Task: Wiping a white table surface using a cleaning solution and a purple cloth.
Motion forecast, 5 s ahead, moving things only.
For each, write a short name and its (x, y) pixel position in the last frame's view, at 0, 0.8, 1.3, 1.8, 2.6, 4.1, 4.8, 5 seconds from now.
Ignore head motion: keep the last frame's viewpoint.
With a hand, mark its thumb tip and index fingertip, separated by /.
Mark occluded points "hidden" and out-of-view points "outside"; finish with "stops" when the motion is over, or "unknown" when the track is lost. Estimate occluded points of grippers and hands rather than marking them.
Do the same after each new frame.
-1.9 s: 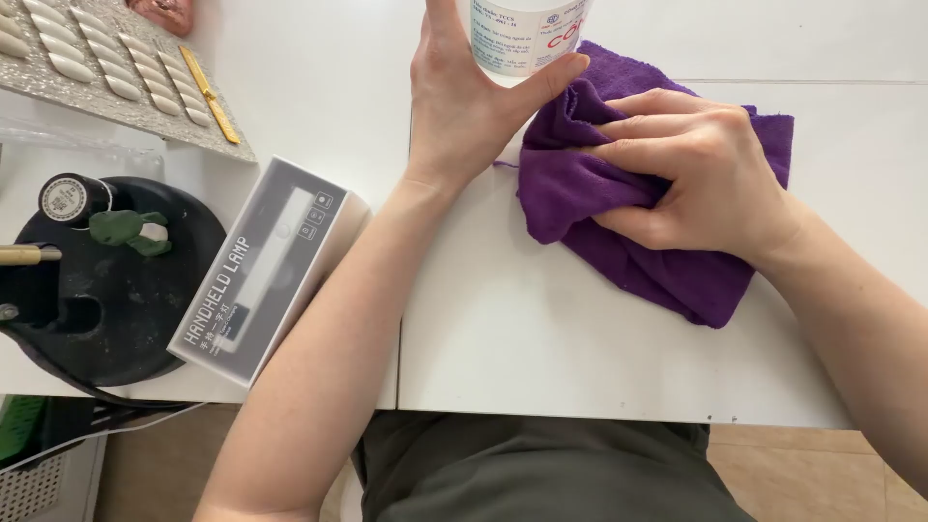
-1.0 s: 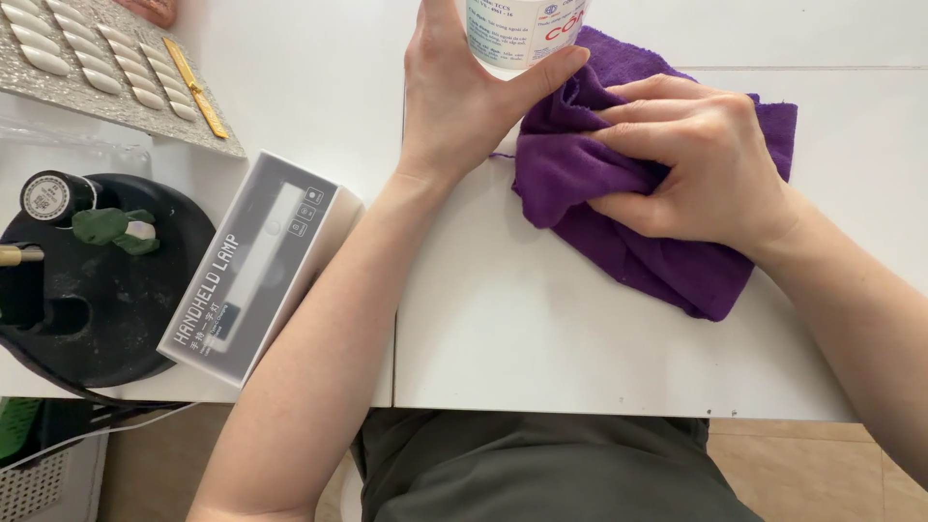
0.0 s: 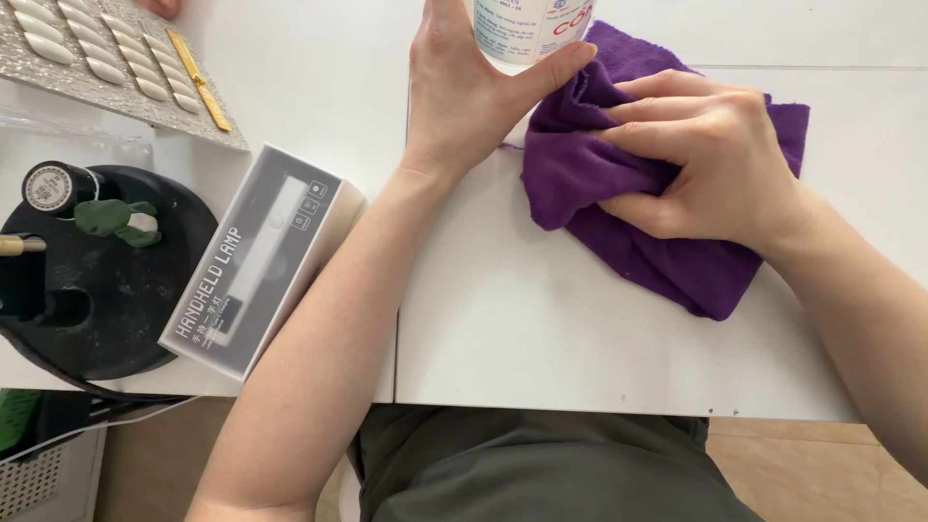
purple cloth: (652, 177) (658, 169) (656, 169) (656, 170) (657, 168) (656, 169) (680, 148) (658, 175)
left hand: (585, 52)/outside (587, 52)/outside (588, 52)/outside (590, 53)/(534, 2) (588, 56)/outside (589, 57)/outside (589, 54)/outside (588, 52)/outside
right hand: (602, 185)/(602, 139) (606, 169)/(606, 120) (609, 171)/(608, 121) (612, 176)/(609, 123) (613, 183)/(606, 131) (614, 179)/(611, 125) (635, 136)/(647, 96) (613, 183)/(609, 133)

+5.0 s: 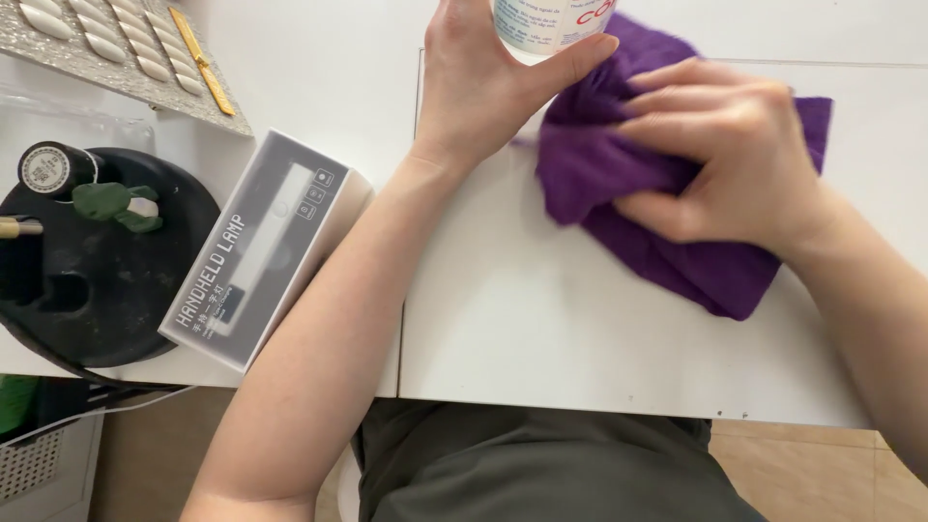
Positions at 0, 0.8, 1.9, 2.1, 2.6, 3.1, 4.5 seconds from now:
purple cloth: (671, 173) (670, 164) (686, 157) stops
right hand: (625, 180)/(622, 128) (626, 174)/(625, 115) (643, 156)/(642, 98) (643, 161)/(642, 101) stops

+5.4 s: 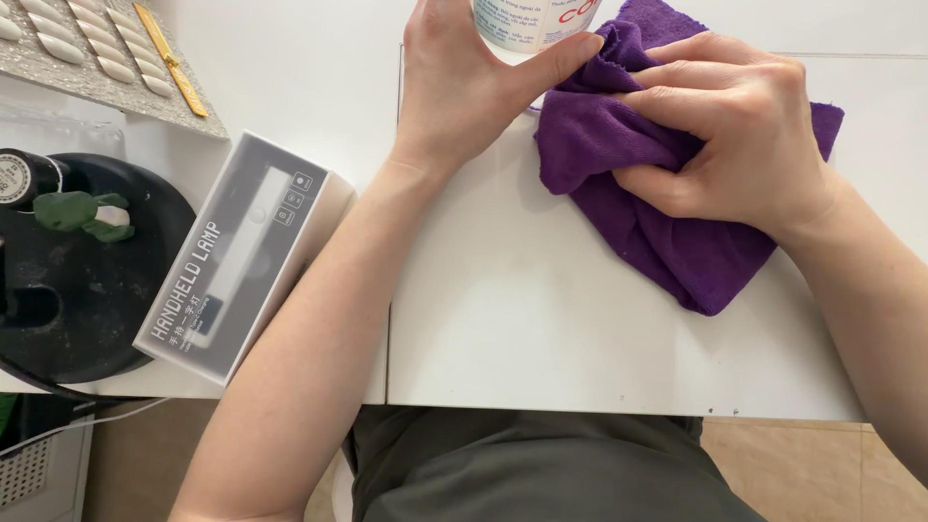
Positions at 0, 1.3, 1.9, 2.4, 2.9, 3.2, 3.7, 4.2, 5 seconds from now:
purple cloth: (673, 157) (666, 157) (666, 158) (667, 160) (671, 156) (671, 159) (677, 153) (690, 131) (724, 104)
clear plastic alcohol bottle: (534, 23) (534, 23) (534, 22) (538, 29) (540, 44) (542, 40) (542, 24) (540, 21) (560, 7)
left hand: (590, 44)/outside (590, 42)/outside (592, 40)/outside (594, 42)/outside (572, 54)/(555, 11) (579, 59)/(557, 1) (592, 74)/outside (591, 68)/outside (601, 77)/outside
right hand: (628, 159)/(627, 101) (622, 162)/(622, 105) (618, 156)/(616, 107) (621, 164)/(621, 110) (622, 150)/(630, 102) (623, 155)/(623, 109) (630, 149)/(630, 99) (623, 125)/(639, 85) (670, 89)/(688, 53)

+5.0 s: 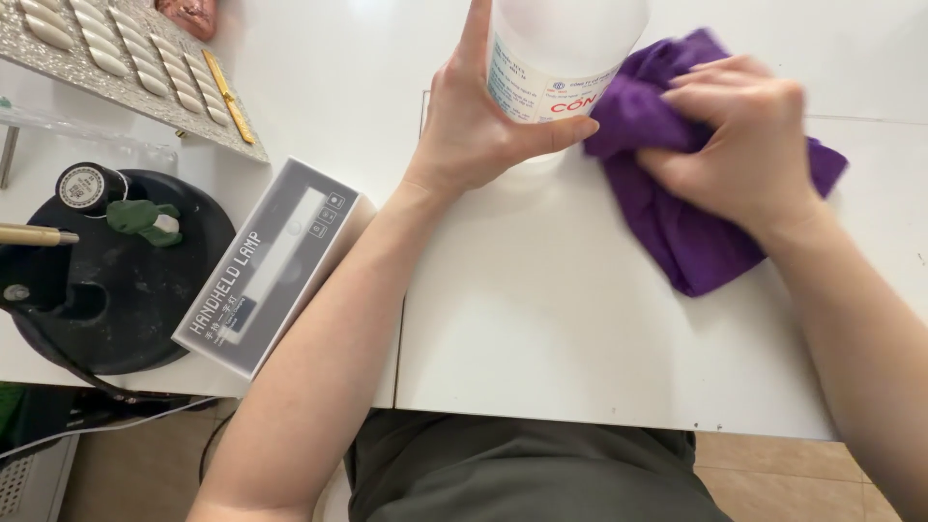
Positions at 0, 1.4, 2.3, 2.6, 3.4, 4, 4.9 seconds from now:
purple cloth: (696, 154) (715, 148) (707, 143) (658, 186) (691, 162) (704, 158) (654, 202)
clear plastic alcohol bottle: (558, 73) (548, 69) (538, 83) (530, 72) (525, 71) (530, 73) (542, 64)
left hand: (592, 127)/outside (588, 117)/outside (572, 103)/(539, 32) (578, 93)/(517, 5) (575, 87)/(512, 9) (578, 93)/(516, 3) (563, 108)/(513, 1)
right hand: (650, 140)/(664, 111) (677, 109)/(704, 102) (660, 134)/(673, 100) (607, 208)/(596, 161) (645, 165)/(643, 115) (663, 153)/(659, 102) (610, 224)/(593, 174)

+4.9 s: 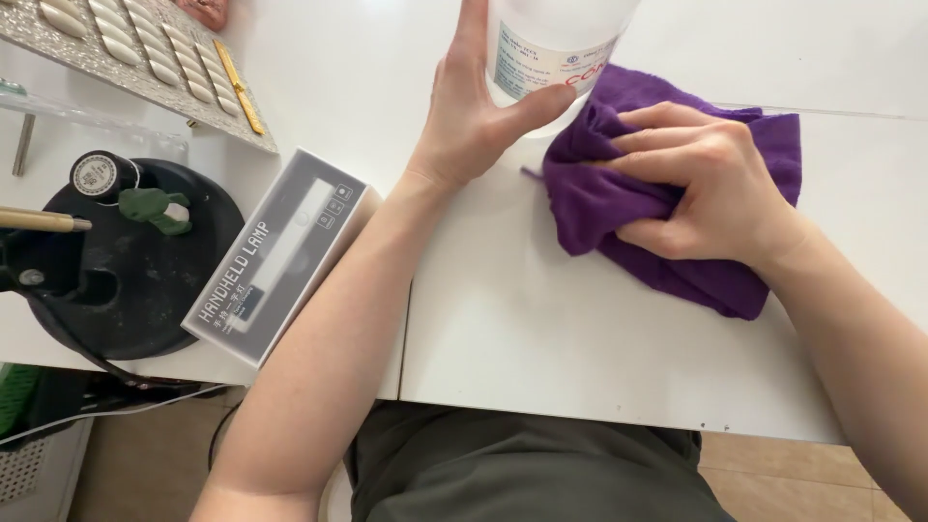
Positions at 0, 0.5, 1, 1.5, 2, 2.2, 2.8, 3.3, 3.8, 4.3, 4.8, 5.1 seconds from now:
purple cloth: (666, 196) (671, 193) (692, 176) (737, 147) (732, 145) (677, 183) (659, 205) (686, 181) (715, 165) (711, 164) (688, 180) (671, 198)
clear plastic alcohol bottle: (554, 52) (551, 54) (553, 56) (546, 53) (531, 55) (537, 51) (542, 51) (545, 44) stops
left hand: (574, 98)/outside (599, 92)/outside (585, 91)/outside (581, 85)/outside (588, 73)/outside (584, 78)/outside (581, 83)/outside (586, 78)/outside (595, 86)/outside (592, 86)/outside (588, 76)/outside (596, 76)/outside
right hand: (619, 218)/(604, 166) (633, 215)/(612, 171) (663, 187)/(644, 138) (694, 130)/(701, 97) (696, 101)/(722, 102) (645, 200)/(622, 150) (621, 230)/(598, 182) (652, 191)/(631, 144) (681, 154)/(669, 115) (680, 152)/(669, 117) (659, 182)/(639, 138) (633, 215)/(610, 175)

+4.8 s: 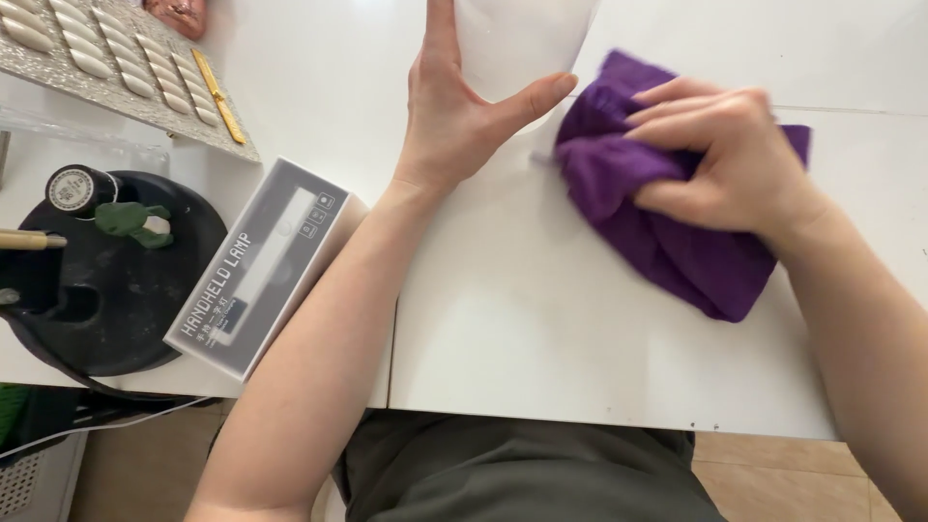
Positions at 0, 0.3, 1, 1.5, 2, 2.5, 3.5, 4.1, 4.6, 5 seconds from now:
purple cloth: (676, 181) (659, 200) (652, 206) (657, 201) (670, 188) stops
clear plastic alcohol bottle: (521, 49) (523, 44) (525, 46) (526, 48) (538, 52) (540, 56) (542, 60) stops
left hand: (572, 80)/outside (580, 80)/outside (574, 76)/outside (579, 87)/outside (573, 90)/outside (528, 78)/outside (558, 83)/outside (574, 87)/outside (572, 85)/outside (567, 93)/outside
right hand: (647, 184)/(626, 140) (622, 218)/(598, 178) (631, 227)/(597, 183) (616, 215)/(599, 176) (631, 194)/(616, 154) (632, 197)/(613, 156) (635, 200)/(612, 159) (638, 198)/(613, 157) (633, 199)/(610, 158) (632, 202)/(610, 158)

